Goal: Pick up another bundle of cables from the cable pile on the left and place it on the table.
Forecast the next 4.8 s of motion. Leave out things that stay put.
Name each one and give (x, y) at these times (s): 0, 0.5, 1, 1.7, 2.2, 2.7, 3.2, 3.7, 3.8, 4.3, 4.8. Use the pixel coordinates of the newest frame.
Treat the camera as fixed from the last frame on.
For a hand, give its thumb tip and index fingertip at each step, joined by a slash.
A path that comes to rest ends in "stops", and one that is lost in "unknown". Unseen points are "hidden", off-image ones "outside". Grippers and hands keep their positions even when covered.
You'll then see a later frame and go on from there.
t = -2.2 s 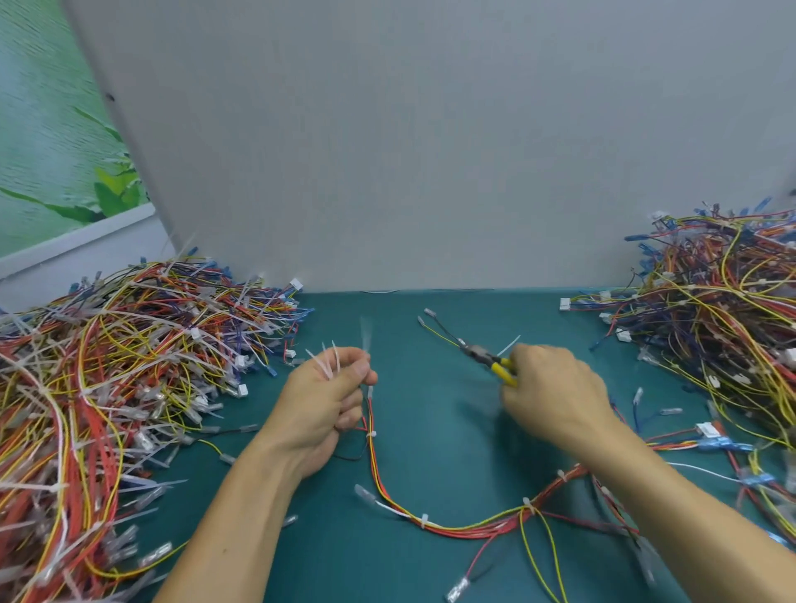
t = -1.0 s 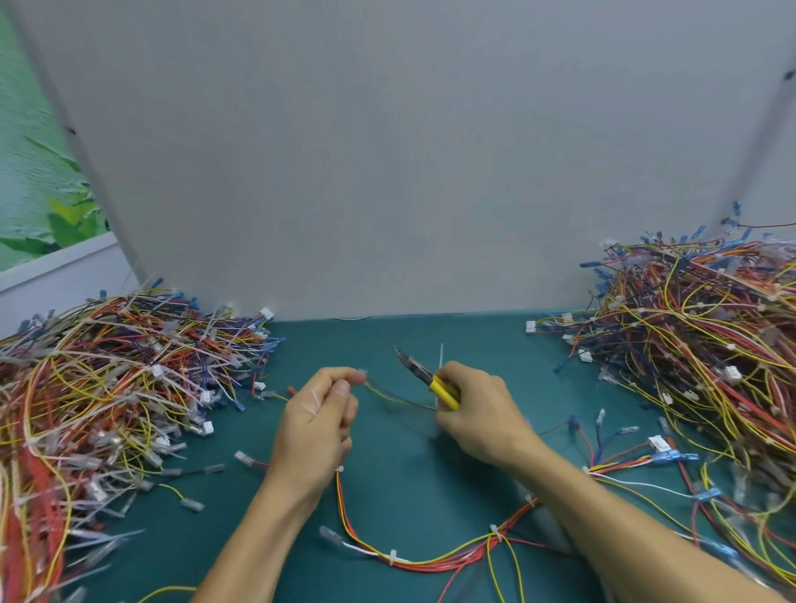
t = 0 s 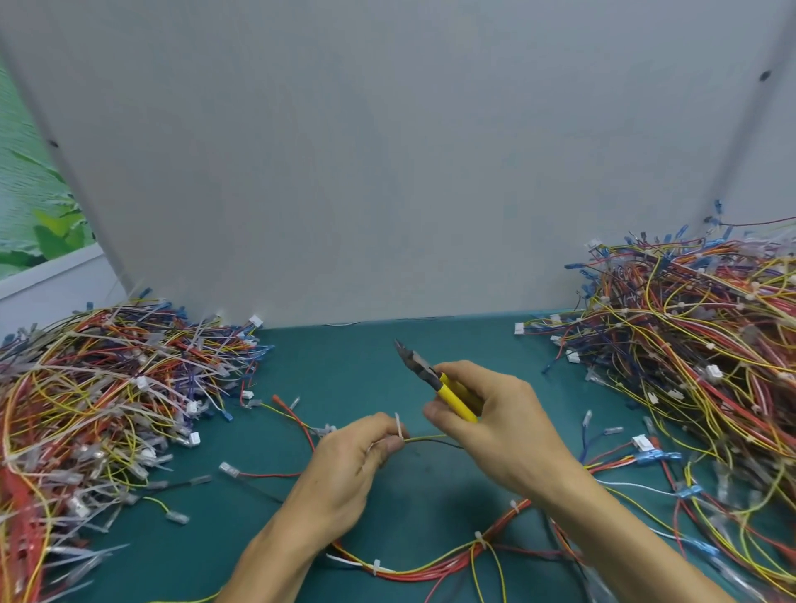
yellow-handled cutting pliers: (444, 388) (413, 424) (432, 393) (469, 458) (461, 462) (459, 461) (458, 463) (455, 463) (454, 463) (451, 468) (505, 416)
left hand: (400, 434)/(404, 448) (400, 449)/(434, 450) (396, 437)/(396, 450) (406, 450)/(405, 457) (398, 444)/(400, 456) stops
right hand: (422, 404)/(424, 388) (417, 439)/(413, 434) (408, 415)/(415, 407) (510, 452)/(495, 452) (502, 450)/(481, 453) (497, 451)/(474, 455) (502, 450)/(481, 451) (487, 448)/(473, 454) (488, 450)/(471, 458) (482, 456)/(471, 464) (516, 434)/(509, 422)

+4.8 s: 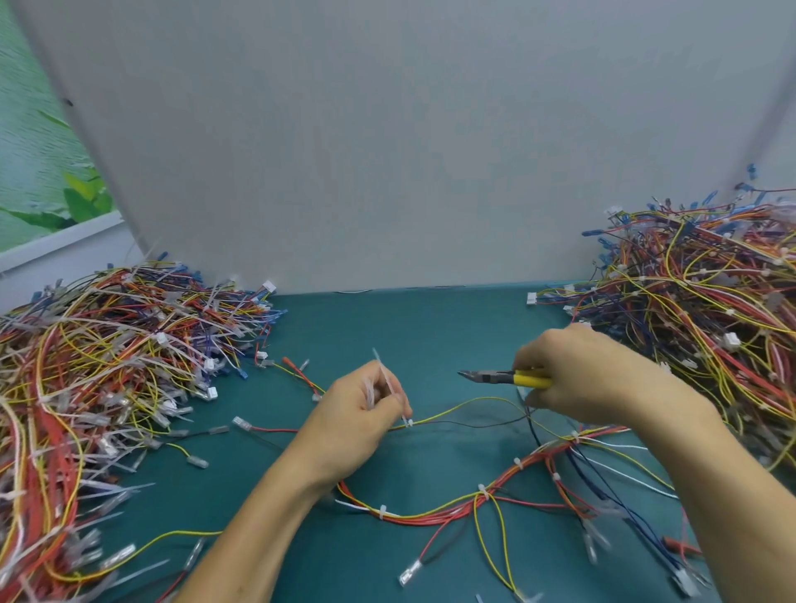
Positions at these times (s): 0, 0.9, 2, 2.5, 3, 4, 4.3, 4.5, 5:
yellow-handled cutting pliers: (514, 378) (510, 405) (548, 338) (525, 375) (508, 369) (510, 325) (565, 312) (574, 312) (583, 300)
red and yellow cable bundle: (454, 509) (472, 452) (443, 388) (440, 428) (433, 443) (426, 447) (440, 389) (444, 381) (461, 387)
bunch of white zip tie offcuts: (372, 390) (503, 559) (467, 501) (467, 501) (467, 501) hidden hidden hidden hidden
left hand: (402, 396)/(406, 405) (502, 545)/(473, 527) (356, 379)/(370, 390) (343, 382)/(350, 372) (346, 381)/(352, 386) (343, 371)/(348, 361) (323, 357)/(325, 348) (325, 358)/(324, 348) (346, 370)/(358, 377)
right hand: (523, 395)/(517, 384) (529, 421)/(531, 412) (545, 352)/(548, 351) (522, 386)/(540, 385) (510, 368)/(523, 372) (481, 351)/(483, 333) (517, 317)/(533, 304) (525, 314)/(544, 301) (534, 301)/(552, 286)

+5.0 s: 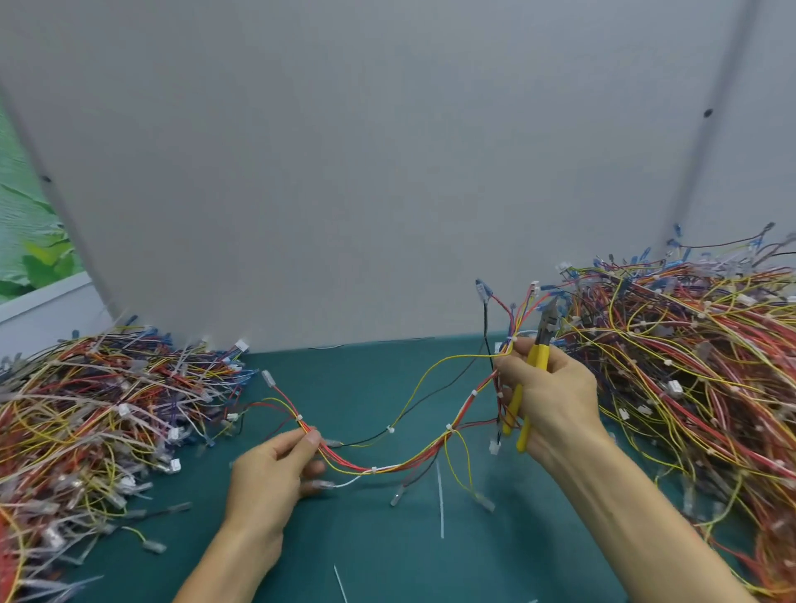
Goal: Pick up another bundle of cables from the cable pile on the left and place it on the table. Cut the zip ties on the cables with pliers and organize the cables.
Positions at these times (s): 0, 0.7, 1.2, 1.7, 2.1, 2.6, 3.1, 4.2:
yellow-handled cutting pliers: (537, 357) (575, 296) (597, 261) (599, 283) (520, 251) (438, 473) stops
red and yellow cable bundle: (429, 448) (671, 190) (723, 290) hidden hidden hidden hidden hidden
left hand: (316, 435)/(328, 442) (332, 447)/(337, 454) (337, 450)/(341, 456) (337, 453)/(341, 459) (339, 452)/(341, 454) (338, 450)/(340, 446) (278, 406)/(273, 397) (46, 300)/(44, 310)
right hand: (493, 359)/(508, 345) outside (631, 275)/(620, 264) (622, 291)/(612, 285) (526, 260)/(521, 240) (409, 485)/(435, 465) (407, 480)/(426, 451) (404, 479)/(420, 444)

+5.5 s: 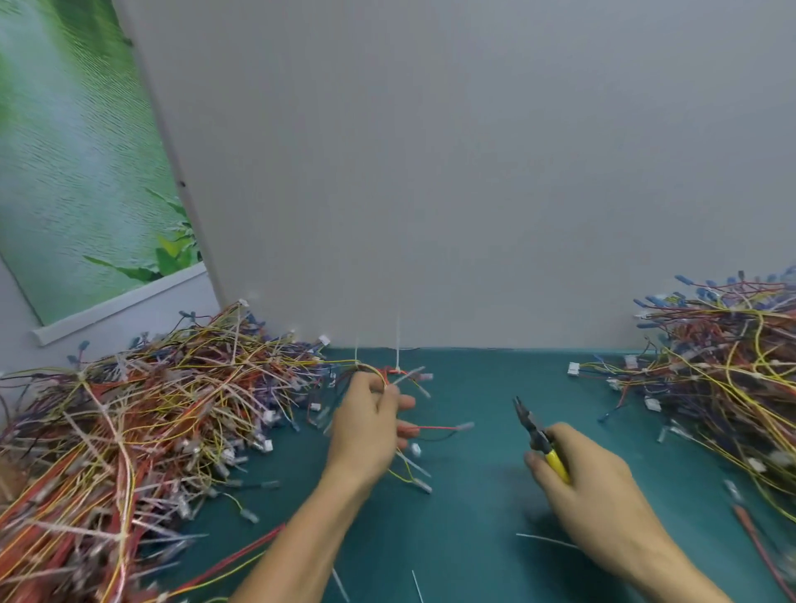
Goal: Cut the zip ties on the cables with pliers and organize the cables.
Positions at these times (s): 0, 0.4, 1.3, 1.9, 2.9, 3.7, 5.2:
yellow-handled cutting pliers: (551, 454) (552, 442) (548, 396) (530, 427) (712, 266) (710, 258) (342, 488)
red and yellow cable bundle: (386, 435) (359, 512) (393, 490) (373, 506) (508, 382) (510, 335) (493, 429)
red and yellow cable bundle: hidden hidden hidden hidden (227, 563) (275, 561) (284, 564)
left hand: (389, 386)/(392, 389) (446, 435)/(448, 439) (499, 430)/(517, 422) (451, 458)/(480, 450) (298, 410)/(301, 429) (431, 431)/(436, 451) (348, 399)/(383, 432)
right hand: (525, 449)/(542, 466) (516, 438)/(528, 456) (506, 401)/(518, 409) (487, 432)/(506, 447) (656, 264)/(674, 259) (652, 252)/(680, 259) (297, 508)/(312, 495)

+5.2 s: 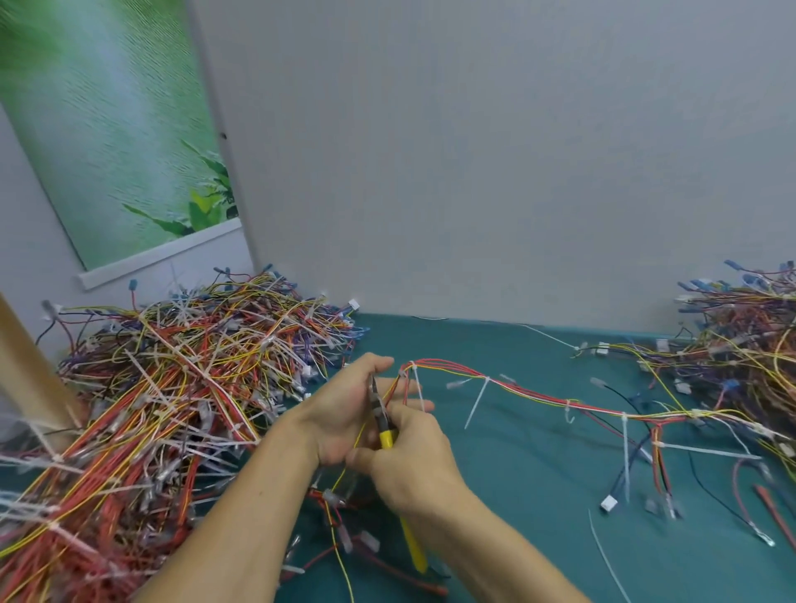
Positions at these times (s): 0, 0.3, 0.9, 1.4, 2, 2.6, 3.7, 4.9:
yellow-handled cutting pliers: (387, 440) (429, 404) (485, 405) (556, 407) (536, 443) (751, 489) (616, 426) (674, 498)
red and yellow cable bundle: (535, 397) (535, 403) (572, 414) (628, 419) (560, 407) (542, 408) (513, 477) (501, 481)
red and yellow cable bundle: (330, 504) (325, 501) (311, 507) (330, 537) (240, 538) hidden hidden hidden
left hand: (390, 359)/(420, 393) (367, 326)/(424, 385) (372, 332)/(386, 338) (418, 505)/(386, 497) (387, 429)/(400, 388) (440, 391)/(417, 399) (445, 409)/(471, 407) (407, 414)/(417, 400)
right hand: (344, 455)/(359, 444) (372, 420)/(391, 404) (448, 384)/(473, 372) (516, 389)/(544, 379) (480, 436)/(503, 433) (660, 415)/(673, 427) (596, 430)/(620, 430) (577, 451)/(604, 456)

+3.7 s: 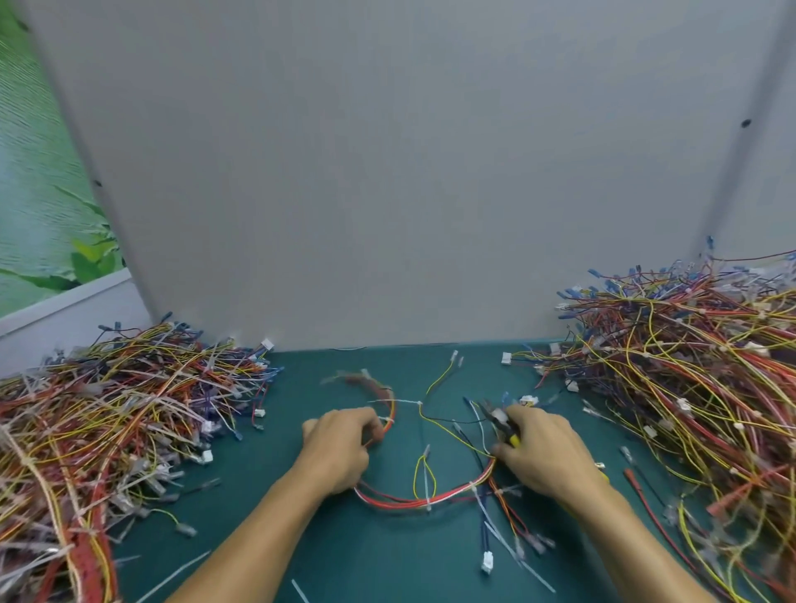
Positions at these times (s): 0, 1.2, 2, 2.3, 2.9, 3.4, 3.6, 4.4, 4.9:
yellow-handled cutting pliers: (510, 434) (558, 496) (516, 419) (434, 469) (450, 447) (429, 494) (434, 485) (523, 423) (521, 434)
red and yellow cable bundle: (423, 502) (408, 510) (414, 508) (405, 507) (410, 461) (405, 515) (407, 510) (418, 521) (409, 529)
left hand: (355, 443)/(380, 437) (314, 456)/(323, 439) (328, 460)/(326, 451) (329, 457)/(322, 448) (326, 436)/(320, 427) (323, 458)/(319, 448) (325, 459)/(321, 449) (327, 461)/(330, 446) (325, 459)/(330, 443)
right hand: (495, 440)/(513, 437) (476, 466)/(500, 465) (486, 453)/(510, 430) (441, 504)/(433, 480) (437, 471)/(440, 465) (437, 497)/(435, 501) (432, 496)/(434, 494) (502, 447)/(524, 446) (501, 464)/(522, 460)

